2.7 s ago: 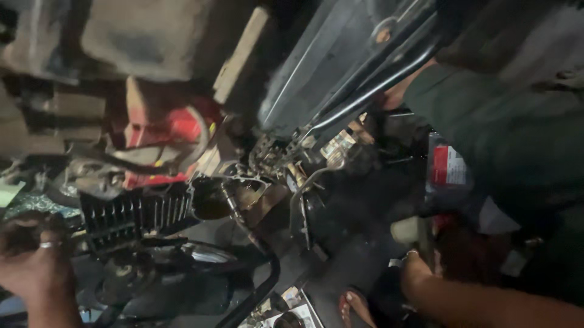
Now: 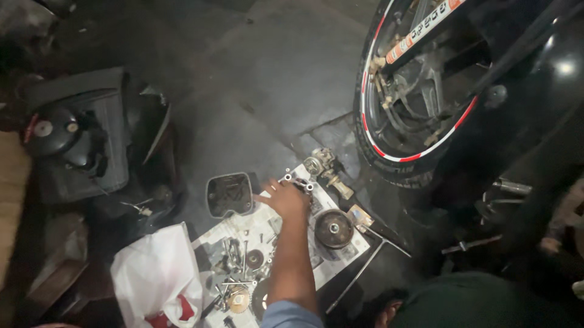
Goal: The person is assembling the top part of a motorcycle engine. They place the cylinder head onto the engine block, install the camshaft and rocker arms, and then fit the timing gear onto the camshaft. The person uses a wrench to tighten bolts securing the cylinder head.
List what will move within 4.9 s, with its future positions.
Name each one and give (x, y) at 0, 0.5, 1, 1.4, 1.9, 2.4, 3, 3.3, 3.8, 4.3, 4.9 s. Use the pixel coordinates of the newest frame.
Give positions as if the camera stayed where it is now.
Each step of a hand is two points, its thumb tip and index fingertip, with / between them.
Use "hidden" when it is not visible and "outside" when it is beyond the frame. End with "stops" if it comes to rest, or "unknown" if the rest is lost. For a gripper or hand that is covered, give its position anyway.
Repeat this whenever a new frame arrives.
camshaft and rocker arm holder assembly: (297, 186) (292, 187) (381, 233) hidden outside outside outside outside outside outside outside
left hand: (306, 192)/(283, 183) (306, 197)/(280, 183) (362, 250)/(377, 191) unknown

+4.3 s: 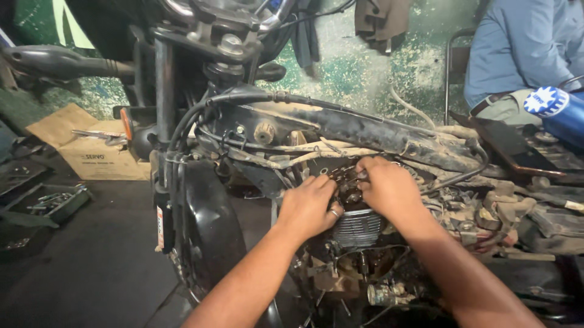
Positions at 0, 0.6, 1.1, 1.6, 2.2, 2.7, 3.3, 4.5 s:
camshaft and rocker arm holder assembly: (349, 185) (353, 187) (348, 188) (361, 193) (350, 219) (350, 232) (350, 244) (350, 240)
left hand: (338, 208)/(331, 193) (328, 208)/(323, 206) (317, 186)/(324, 206) (318, 177)/(333, 203) (333, 196)/(338, 208) (341, 219)/(337, 213) (333, 231)/(337, 211) (334, 230)/(337, 212)
right hand: (363, 185)/(363, 169) (375, 178)/(367, 170) (366, 174)/(362, 165) (388, 209)/(377, 196) (362, 272)/(339, 256) (361, 264)/(376, 247) (382, 267)/(379, 263) (360, 279)/(370, 273)

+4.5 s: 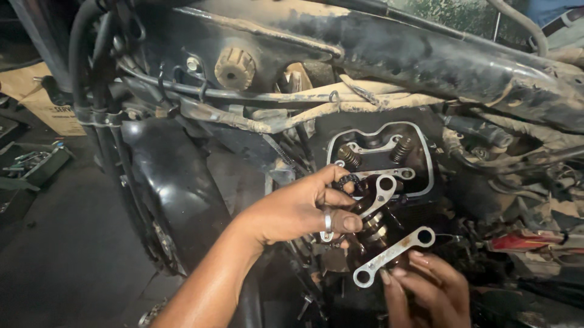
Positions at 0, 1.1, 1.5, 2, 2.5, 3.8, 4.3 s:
camshaft and rocker arm holder assembly: (376, 230) (379, 228) (377, 233) (410, 249) (346, 207) (343, 199) (343, 196)
left hand: (356, 225)/(359, 190) (355, 219)/(356, 194) (355, 224)/(358, 194) (329, 170)/(351, 185) (335, 165)/(360, 170) (332, 145)/(345, 175) (328, 143)/(344, 169)
right hand: (386, 277)/(403, 275) (447, 284)/(425, 256) (411, 264)/(394, 240) (387, 276)/(422, 225) (387, 217)/(362, 214) (359, 232)/(372, 205) (394, 214)/(408, 193)

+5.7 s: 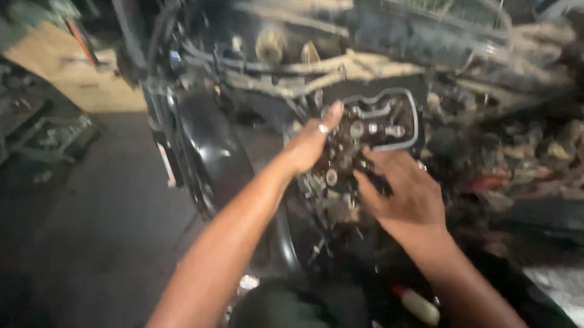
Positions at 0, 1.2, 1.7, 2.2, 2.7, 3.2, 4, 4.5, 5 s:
left hand: (336, 108)/(342, 125) (337, 107)/(353, 133) stops
right hand: (357, 176)/(367, 153) (365, 174)/(364, 158) (364, 181)/(376, 154) (374, 175)/(371, 163) (383, 171)/(387, 159) (363, 181)/(366, 157) (363, 178)/(365, 156) (377, 182)/(362, 171) (391, 163)/(402, 147)

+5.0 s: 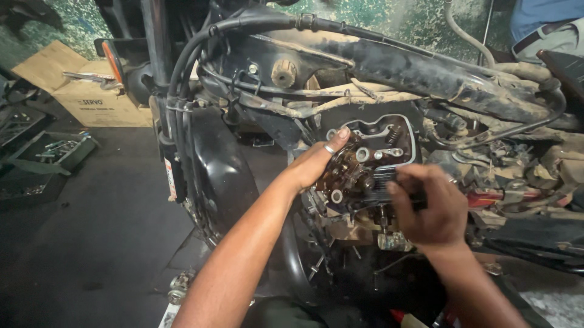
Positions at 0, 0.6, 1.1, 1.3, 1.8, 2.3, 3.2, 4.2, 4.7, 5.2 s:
camshaft and rocker arm holder assembly: (349, 168) (354, 173) (355, 171) (356, 170) (361, 164) (364, 165) (363, 164) (364, 164) (360, 170) (358, 171)
left hand: (343, 130)/(355, 154) (352, 140)/(358, 154) (353, 136)/(358, 151) (352, 134)/(357, 149) (356, 185)/(356, 154) (349, 198)/(349, 152) (348, 196)/(348, 152) (348, 195)/(352, 153) (349, 192)/(347, 150) (358, 168)/(346, 149)
right hand: (391, 181)/(401, 166) (374, 183)/(354, 157) (357, 201)/(352, 177) (347, 212)/(347, 172) (354, 201)/(368, 171) (358, 203)/(363, 173) (355, 204)/(358, 176) (353, 203)/(362, 175) (357, 207)/(371, 144) (354, 206)/(371, 148)

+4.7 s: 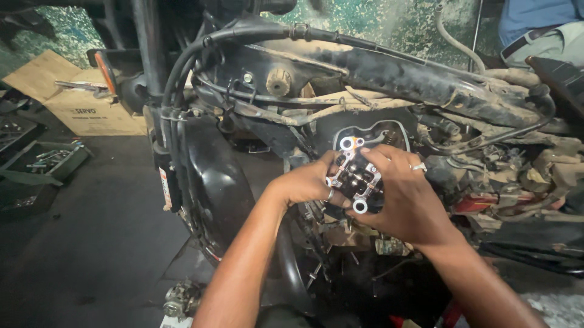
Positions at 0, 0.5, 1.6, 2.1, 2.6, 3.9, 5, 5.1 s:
camshaft and rocker arm holder assembly: (356, 176) (355, 177) (369, 167) (362, 136) stops
left hand: (346, 198)/(343, 156) (354, 174)/(342, 156) (325, 134)/(347, 166) (342, 174)/(347, 173) (342, 173)/(348, 171) (341, 175)/(342, 176) stops
right hand: (355, 214)/(367, 150) (351, 213)/(367, 155) (362, 201)/(387, 161) (348, 151)/(375, 129) (352, 134)/(367, 118) (344, 126)/(361, 133) (351, 162)/(360, 127) (352, 164)/(360, 129)

